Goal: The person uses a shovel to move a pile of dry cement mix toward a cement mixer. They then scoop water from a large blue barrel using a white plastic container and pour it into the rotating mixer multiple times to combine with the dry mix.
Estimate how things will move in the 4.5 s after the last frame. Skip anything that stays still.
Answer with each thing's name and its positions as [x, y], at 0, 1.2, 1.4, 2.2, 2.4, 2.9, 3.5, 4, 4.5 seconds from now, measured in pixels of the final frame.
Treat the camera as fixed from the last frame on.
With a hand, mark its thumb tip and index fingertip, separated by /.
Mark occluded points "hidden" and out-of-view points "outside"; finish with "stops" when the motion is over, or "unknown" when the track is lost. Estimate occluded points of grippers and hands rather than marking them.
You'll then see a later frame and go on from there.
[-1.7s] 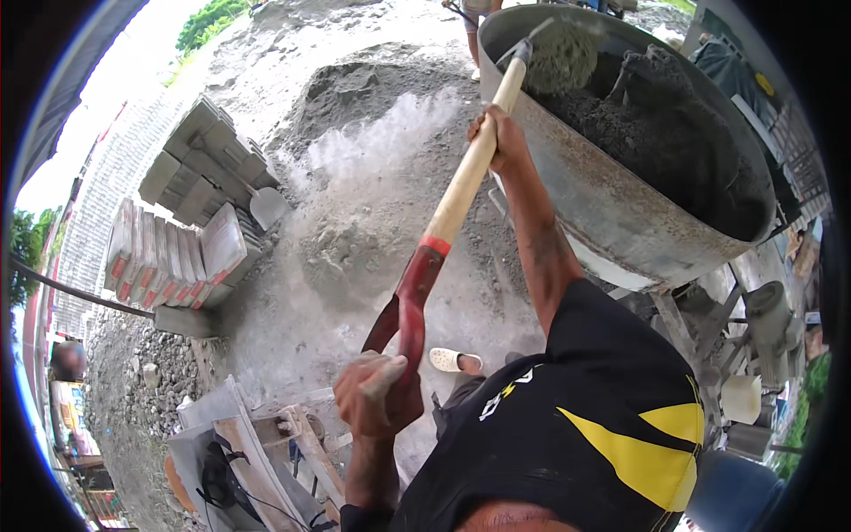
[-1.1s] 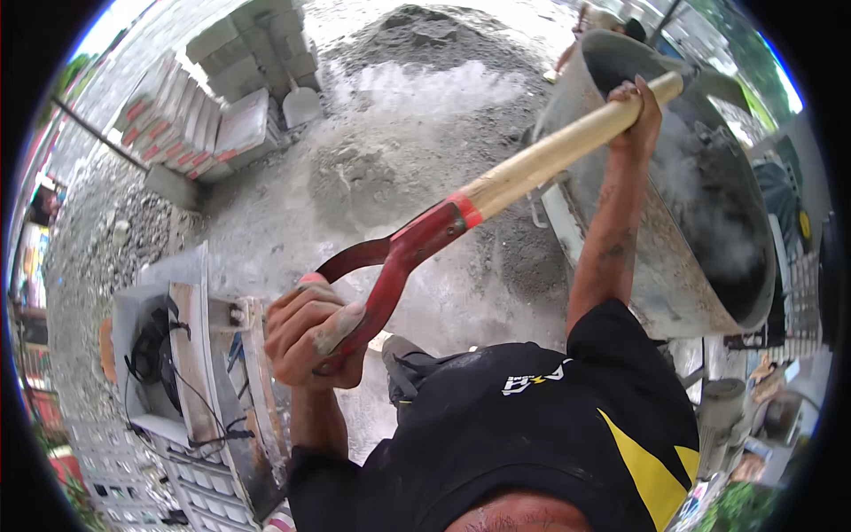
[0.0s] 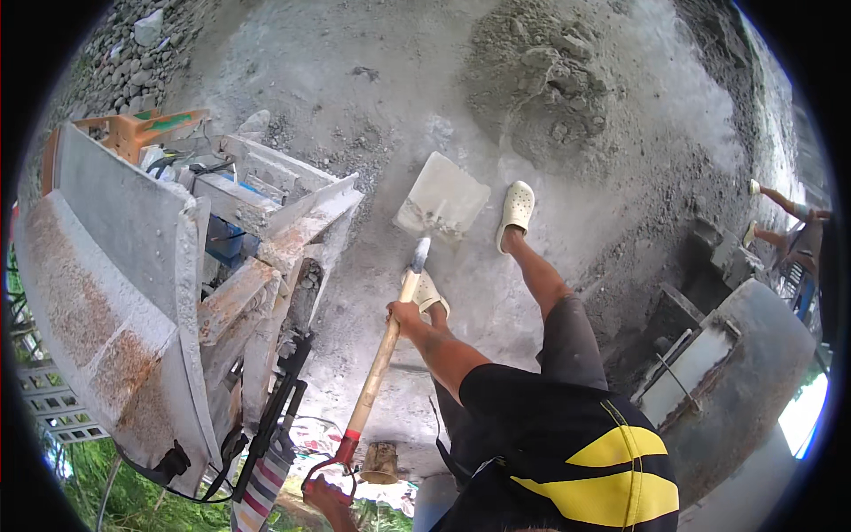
wooden-shaft shovel with red D-handle: [387, 346] [518, 303] [652, 275] hidden hidden hidden hidden hidden hidden
left hand: [321, 476]/[320, 479] [334, 468]/[322, 464] [356, 417]/[349, 403] unknown
right hand: [387, 302]/[390, 304] [549, 243]/[552, 248] [692, 229]/[688, 236] unknown

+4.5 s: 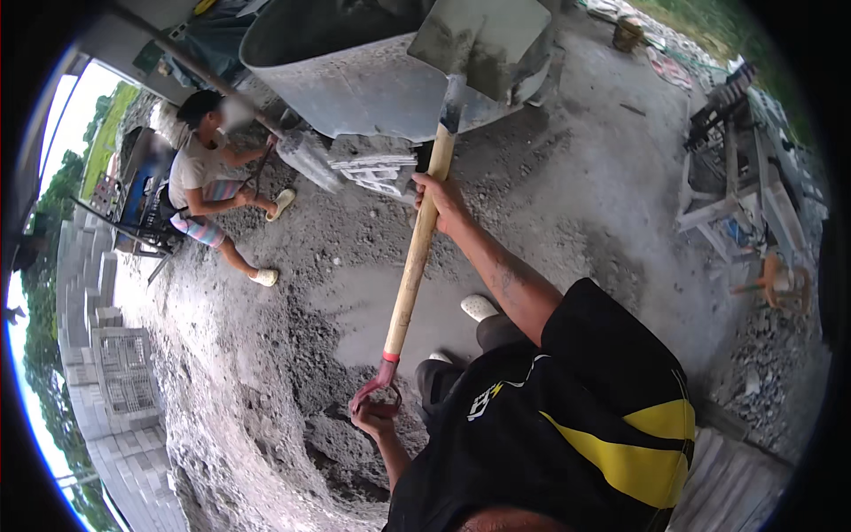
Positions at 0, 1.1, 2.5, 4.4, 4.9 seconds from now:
wooden-shaft shovel with red D-handle: [422, 239] [509, 374] [353, 169] [412, 207] [468, 253]
left hand: [363, 402]/[369, 391] [434, 407]/[429, 405] [333, 323]/[339, 323] [477, 371]/[480, 384] [438, 409]/[433, 393]
right hand: [414, 174]/[421, 183] [522, 355]/[523, 357] [355, 106]/[369, 105] [375, 125]/[389, 121] [449, 134]/[460, 124]

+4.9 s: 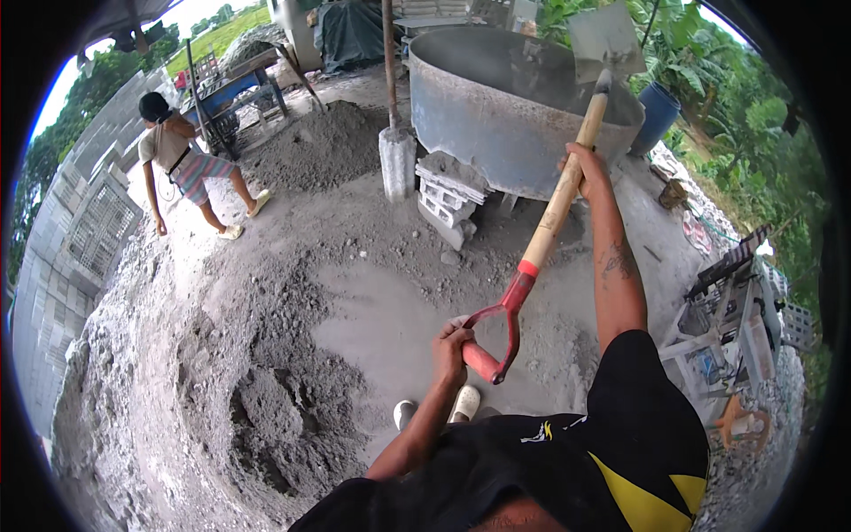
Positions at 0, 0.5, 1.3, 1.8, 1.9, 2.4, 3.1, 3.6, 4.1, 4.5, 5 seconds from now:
wooden-shaft shovel with red D-handle: [558, 203] [431, 418] [500, 432] [467, 443] [456, 447] [407, 371] [446, 20] [442, 20] [433, 114] [432, 182] [398, 350]
left hand: [467, 334]/[469, 320] [321, 455]/[315, 455] [439, 436]/[434, 436] [370, 460]/[368, 460] [355, 471]/[353, 471] [354, 416]/[352, 418] outside [368, 74]/[358, 71] [396, 228]/[396, 226] [386, 313]/[386, 310] [271, 402]/[268, 397]
right hand: [570, 147]/[574, 149] [444, 391]/[444, 400] [511, 425]/[511, 427] [476, 433]/[477, 436] [468, 434]/[471, 437] [413, 341]/[417, 344] [451, 26]/[449, 30] [461, 2]/[456, 7] [429, 96]/[432, 102] [429, 180]/[438, 178] [413, 316]/[417, 319]

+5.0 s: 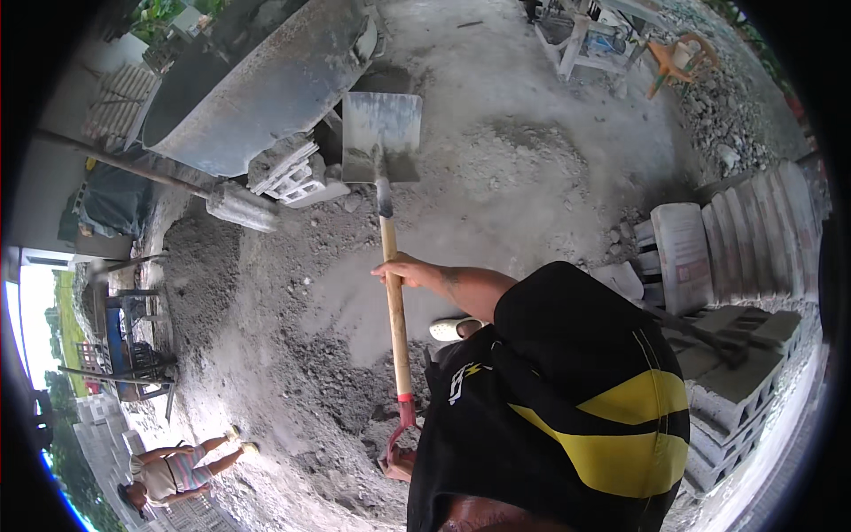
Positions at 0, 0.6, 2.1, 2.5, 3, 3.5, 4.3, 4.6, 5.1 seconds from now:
wooden-shaft shovel with red D-handle: [395, 303] [528, 230] [639, 102] [666, 125] [684, 128] [638, 135] [602, 52] outside outside
left hand: [385, 447]/[380, 447] [516, 253]/[512, 242] [662, 111]/[659, 115] [710, 99]/[713, 105] [734, 116]/[736, 120] [694, 136]/[695, 140] [692, 82]/[691, 88] outside outside
right hand: [371, 271]/[378, 268] [577, 273]/[572, 269] [578, 73]/[579, 77] [640, 141]/[634, 147] [671, 141]/[671, 140] [615, 146]/[616, 145] [574, 57]/[571, 59] outside outside

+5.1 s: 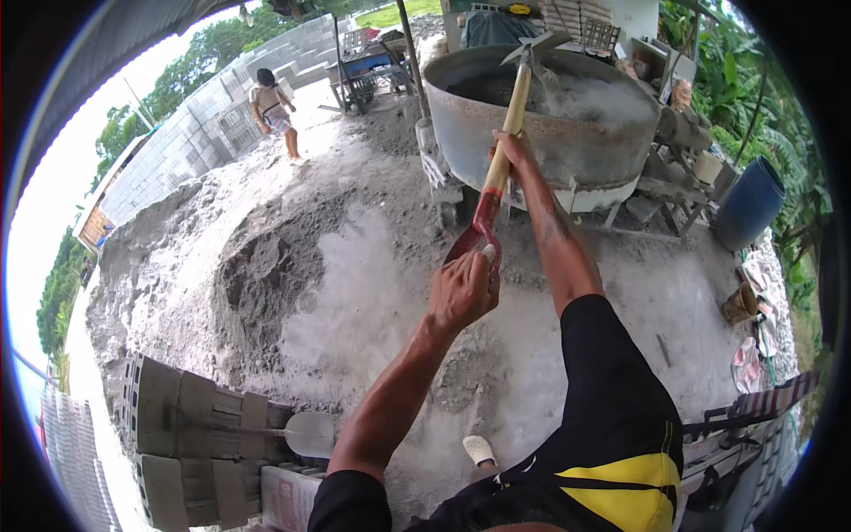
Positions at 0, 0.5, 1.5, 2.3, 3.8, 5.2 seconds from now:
wooden-shaft shovel with red D-handle: [504, 153] [449, 239] outside [354, 438] [443, 400] [453, 505]
left hand: [491, 270]/[489, 253] [425, 388]/[407, 378] outside outside [389, 517]/[379, 503] outside
right hand: [494, 128]/[500, 136] [447, 195]/[456, 197] [405, 529]/[411, 531] [350, 399]/[357, 400] [443, 353]/[447, 356] [457, 484]/[461, 485]

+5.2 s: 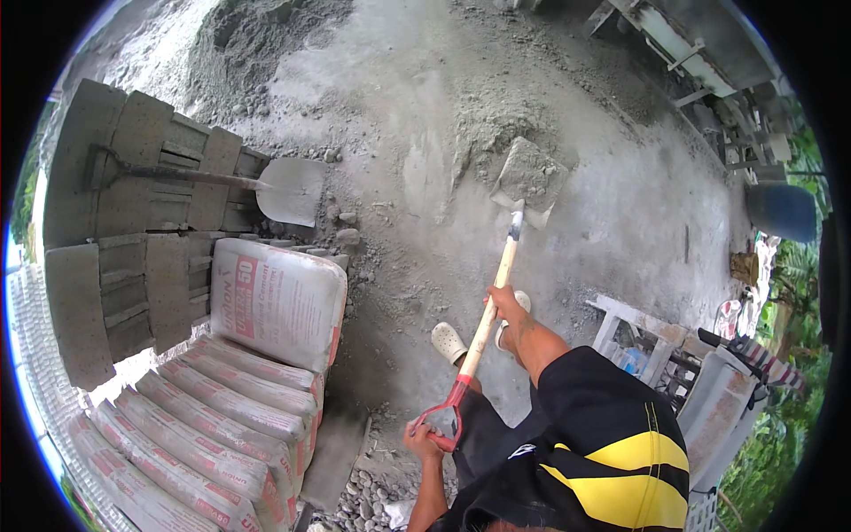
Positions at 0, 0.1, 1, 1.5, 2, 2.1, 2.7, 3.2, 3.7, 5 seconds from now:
wooden-shaft shovel with red D-handle: [488, 317] [488, 324] outside outside [705, 4] [708, 7] [687, 52] [741, 111] [750, 93] hidden
left hand: [427, 426]/[422, 420] [424, 441]/[419, 434] [612, 2]/outside [676, 73]/[689, 65] [675, 85]/[685, 80] [673, 88]/[685, 83] [593, 85]/[626, 72] [736, 104]/[732, 101] [758, 76]/[755, 73] [757, 163]/[756, 158]

